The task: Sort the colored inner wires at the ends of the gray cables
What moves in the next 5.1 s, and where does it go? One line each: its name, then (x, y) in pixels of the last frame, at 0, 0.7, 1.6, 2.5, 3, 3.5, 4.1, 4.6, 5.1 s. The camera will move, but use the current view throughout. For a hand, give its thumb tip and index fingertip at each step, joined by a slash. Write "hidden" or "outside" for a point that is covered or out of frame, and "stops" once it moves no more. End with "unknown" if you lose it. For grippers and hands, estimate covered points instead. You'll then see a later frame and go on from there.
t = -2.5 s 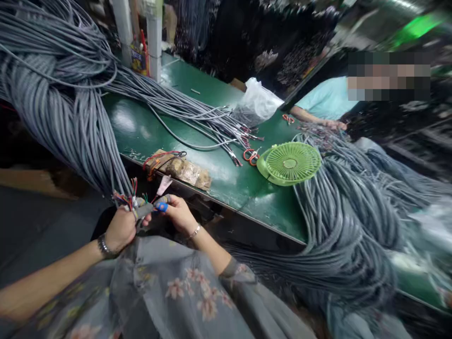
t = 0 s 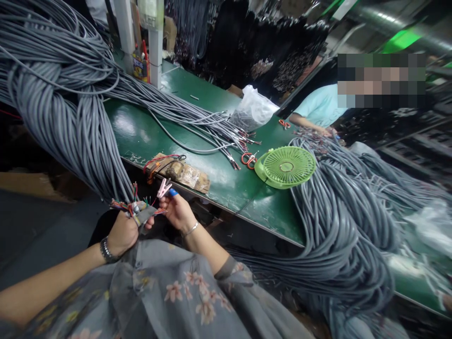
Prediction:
left hand: (158, 211)/(148, 216) (164, 203)/(151, 210) (158, 212)/(150, 217) (161, 218)/(152, 224) (157, 215)/(148, 217) (155, 210)/(145, 220) (159, 225)/(148, 230) (158, 218)/(147, 224) (158, 217)/(148, 224)
right hand: (163, 185)/(161, 195) (167, 172)/(158, 184) (157, 212)/(159, 212) (156, 212)/(156, 214) (148, 220)/(151, 228) (155, 211)/(164, 218) (143, 213)/(154, 213) (148, 213)/(151, 209) (156, 200)/(161, 206)

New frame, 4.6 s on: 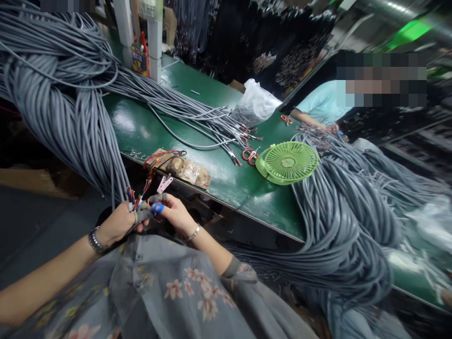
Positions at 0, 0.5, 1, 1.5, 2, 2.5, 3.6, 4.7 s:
bunch of gray cables with colored wire ends: (134, 203) (133, 203) (134, 202) (131, 202) (129, 201) (131, 199) (141, 187) (138, 195)
left hand: (159, 213)/(148, 219) (158, 212)/(148, 220) (159, 210)/(148, 218) (156, 206)/(148, 212) (155, 204)/(148, 210) (156, 207)/(147, 211) (164, 203)/(158, 203) (166, 202)/(156, 205)
right hand: (148, 208)/(151, 204) (156, 195)/(162, 202) (152, 198)/(157, 203) (151, 202)/(157, 204) (152, 202)/(157, 205) (174, 182)/(166, 194) (168, 170)/(160, 184) (165, 169)/(159, 181)

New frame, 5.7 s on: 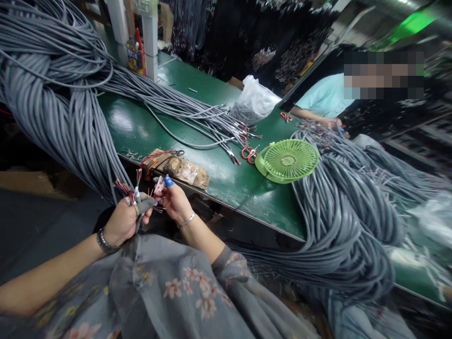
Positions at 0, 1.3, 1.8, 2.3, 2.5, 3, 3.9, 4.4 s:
right hand: (161, 173)/(158, 183) (162, 172)/(156, 182) (165, 168)/(157, 181) (170, 169)/(156, 181) (163, 171)/(158, 180) (148, 201)/(154, 200) (161, 189)/(165, 193) (167, 173)/(160, 188)

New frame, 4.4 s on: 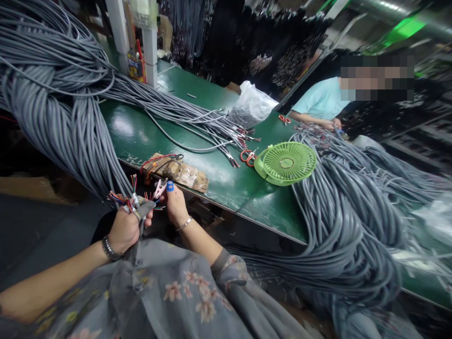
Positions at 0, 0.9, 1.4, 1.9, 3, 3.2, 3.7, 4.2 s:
left hand: (158, 205)/(148, 206) (156, 212)/(145, 211) (158, 215)/(149, 216) (157, 213)/(147, 215) (159, 205)/(148, 208) (159, 205)/(150, 209) (154, 207)/(145, 208) (153, 201)/(144, 202)
right hand: (166, 177)/(159, 192) (152, 205)/(155, 204) (150, 208)/(153, 210) (150, 203)/(156, 205) (165, 174)/(155, 187) (164, 173)/(157, 184) (163, 177)/(155, 184) (157, 181)/(157, 188)

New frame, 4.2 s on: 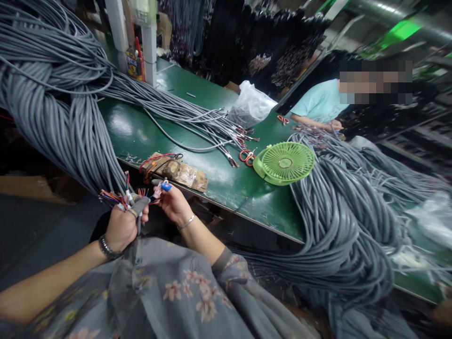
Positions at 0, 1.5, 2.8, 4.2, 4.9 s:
bunch of gray cables with colored wire ends: (126, 201) (132, 218) (135, 219) (125, 216) (123, 211)
left hand: (153, 200)/(143, 201) (160, 226)/(157, 227) (156, 228)/(147, 232) (151, 217)/(145, 222) (148, 213)/(140, 218)
right hand: (157, 181)/(156, 187) (161, 215)/(159, 207) (144, 217)/(152, 214) (147, 217)/(155, 217) (170, 187)/(161, 200)

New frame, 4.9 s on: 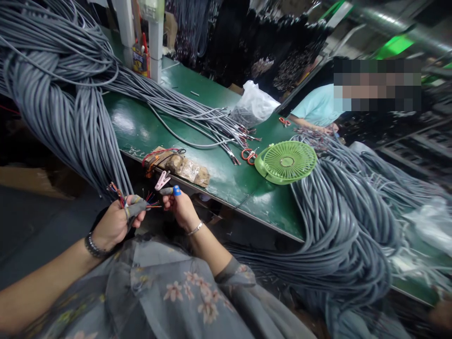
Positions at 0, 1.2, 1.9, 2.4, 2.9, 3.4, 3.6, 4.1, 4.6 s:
bunch of gray cables with colored wire ends: (125, 202) (132, 193) (130, 192) (132, 191) (130, 198) stops
left hand: (151, 205)/(141, 210) (156, 204)/(146, 210) (154, 199)/(146, 202) (155, 199)/(145, 203) (158, 199)/(147, 207) (159, 199)/(150, 207) (157, 202)/(148, 208) (157, 198)/(148, 203) (158, 197)/(149, 203)
right hand: (173, 182)/(163, 194) (174, 169)/(157, 182) (165, 171)/(157, 180) (170, 168)/(159, 178) (165, 172)/(157, 179) (165, 170)/(158, 177) (170, 169)/(159, 178) (164, 171)/(159, 178) (165, 168)/(156, 177)

